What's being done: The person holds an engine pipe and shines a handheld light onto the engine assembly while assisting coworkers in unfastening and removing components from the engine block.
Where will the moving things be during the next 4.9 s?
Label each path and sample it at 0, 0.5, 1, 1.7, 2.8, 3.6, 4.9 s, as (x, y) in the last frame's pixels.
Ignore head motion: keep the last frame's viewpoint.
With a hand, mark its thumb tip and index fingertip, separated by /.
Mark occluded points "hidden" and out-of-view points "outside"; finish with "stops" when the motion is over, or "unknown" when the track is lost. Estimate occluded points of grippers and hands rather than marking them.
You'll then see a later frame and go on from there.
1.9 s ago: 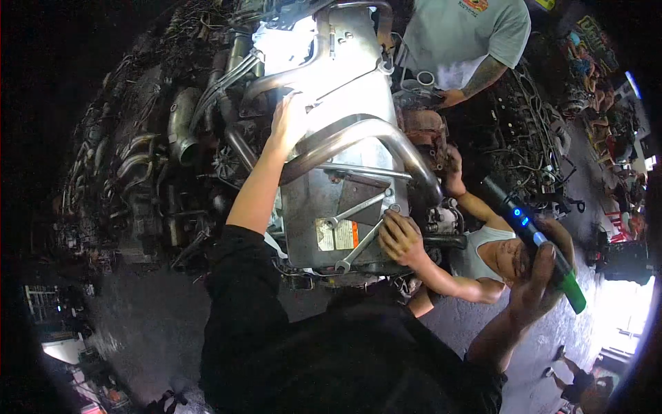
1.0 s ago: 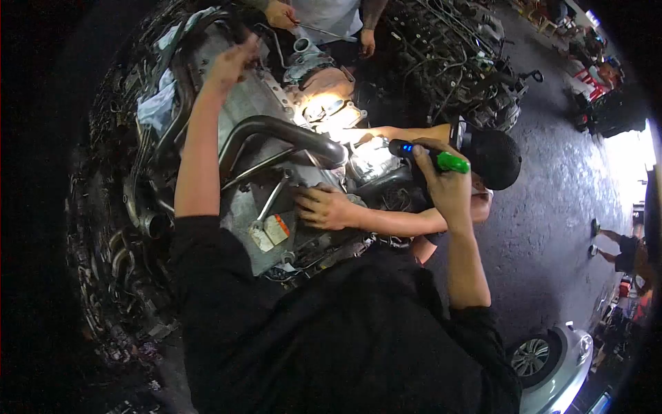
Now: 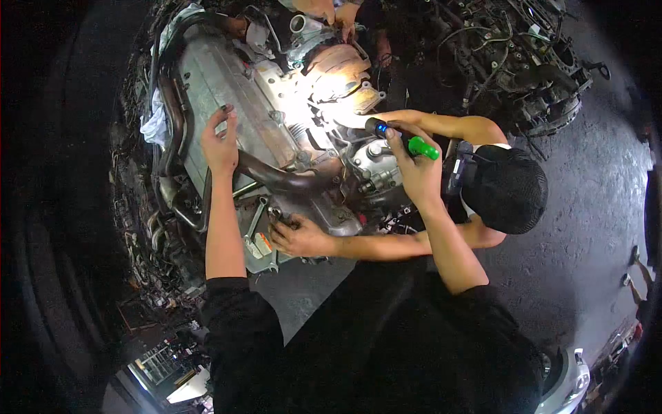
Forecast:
black flashlight with green end: (402, 139) (400, 138) (394, 151) (383, 173) (383, 160) (375, 163) (376, 169)
right hand: (388, 132)/(391, 123) (380, 129)/(382, 123) (377, 141)/(380, 135) (364, 165)/(370, 155) (365, 152)/(369, 145) (356, 156)/(359, 149) (359, 164)/(364, 153)

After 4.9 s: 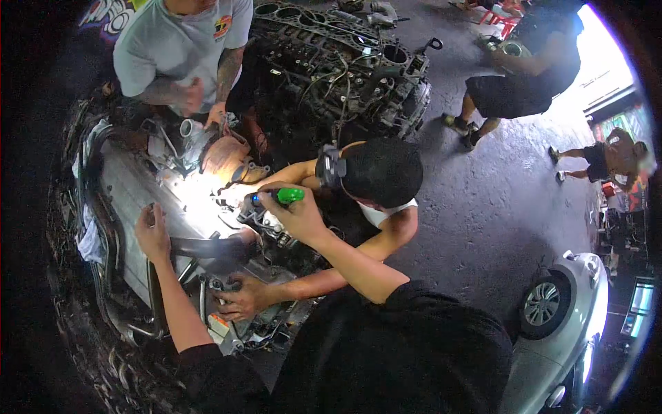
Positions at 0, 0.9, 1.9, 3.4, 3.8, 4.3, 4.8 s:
black flashlight with green end: (275, 197) (272, 202) (278, 199) (282, 205) (278, 206) (271, 220) (261, 251)
right hand: (261, 196)/(262, 190) (252, 201)/(255, 194) (263, 196)/(265, 192) (266, 202)/(267, 197) (261, 203)/(262, 199) (259, 218)/(262, 210) (247, 247)/(253, 236)

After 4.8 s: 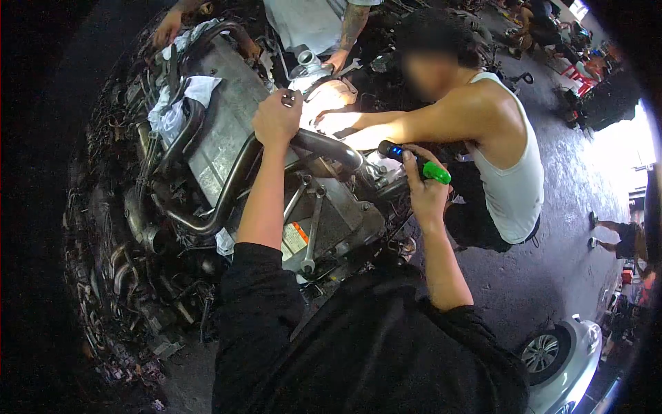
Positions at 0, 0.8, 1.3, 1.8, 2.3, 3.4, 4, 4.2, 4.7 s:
black flashlight with green end: (414, 161) (405, 153) (403, 139) (403, 134) (402, 135) (401, 138) (400, 138) (399, 138) (396, 142)
right hand: (406, 151)/(407, 147) (398, 145)/(398, 140) (393, 133)/(394, 128) (393, 127)/(392, 122) (394, 129)/(393, 125) (391, 132)/(390, 127) (389, 131)/(388, 126) (389, 131)/(387, 127) (386, 136)/(384, 131)

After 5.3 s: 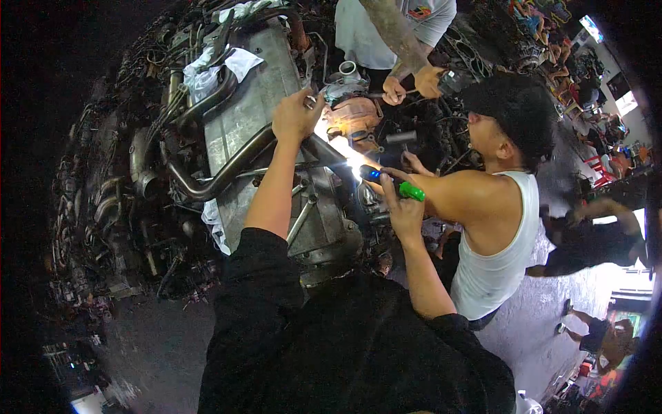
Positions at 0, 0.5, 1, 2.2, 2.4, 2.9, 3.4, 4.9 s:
black flashlight with green end: (392, 183) (387, 185) (380, 168) (379, 169) (385, 168) (380, 180) (381, 180) (366, 164)
left hand: (324, 95)/(311, 91) (323, 95)/(312, 92) (324, 95)/(315, 93) (325, 96)/(314, 95) (325, 94)/(313, 93) (323, 94)/(314, 94) (324, 95)/(314, 95) (315, 118)/(319, 111)
right hand: (383, 175)/(385, 169) (377, 178)/(380, 173) (368, 163)/(375, 154) (367, 166)/(377, 153) (371, 164)/(381, 151) (369, 179)/(377, 164) (370, 179)/(380, 163) (354, 161)/(365, 149)

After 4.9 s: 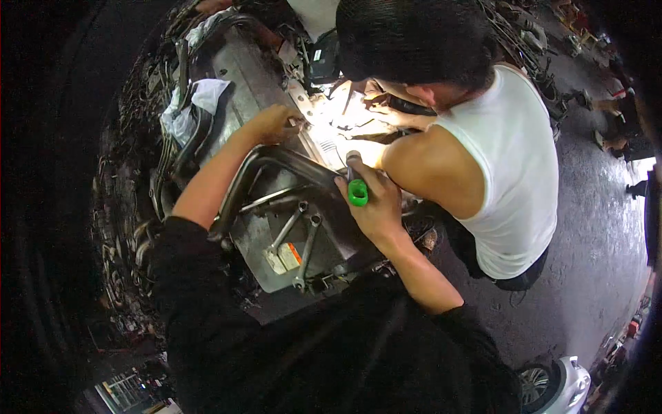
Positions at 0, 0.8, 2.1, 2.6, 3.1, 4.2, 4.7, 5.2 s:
black flashlight with green end: (356, 179) (341, 174) stops
left hand: (299, 128)/(303, 116) (316, 103)/(315, 100) (320, 108)/(326, 105) (331, 98)/(336, 94) (303, 112)/(305, 107) (253, 171)/(241, 144) stops
right hand: (341, 179)/(352, 161) (333, 167)/(339, 156) stops

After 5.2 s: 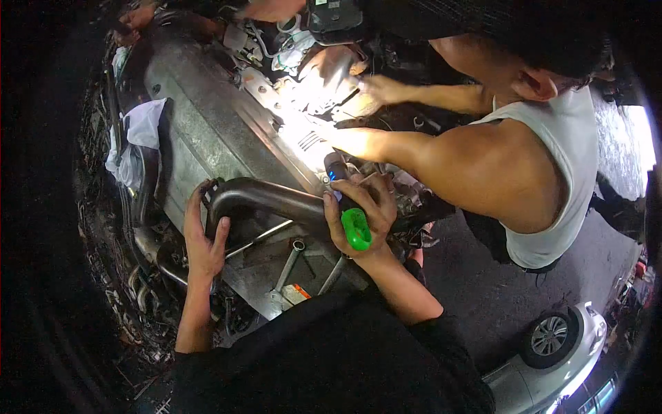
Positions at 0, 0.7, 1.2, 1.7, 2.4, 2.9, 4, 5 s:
black flashlight with green end: (346, 202) (346, 201) (347, 202) (348, 202) (370, 159) (404, 124) (418, 118) (425, 138)
left hand: (228, 213)/(204, 182) (229, 213)/(205, 181) (227, 213)/(204, 182) (228, 213)/(205, 182) (226, 212)/(210, 187) (227, 211)/(208, 191) (220, 213)/(210, 192) (219, 211)/(204, 199)
right hand: (326, 192)/(336, 180) (330, 191)/(336, 179) (327, 193)/(336, 179) (327, 193)/(337, 178) (352, 153)/(360, 140) (382, 117)/(391, 111) (402, 107)/(409, 107) (403, 128)/(412, 124)

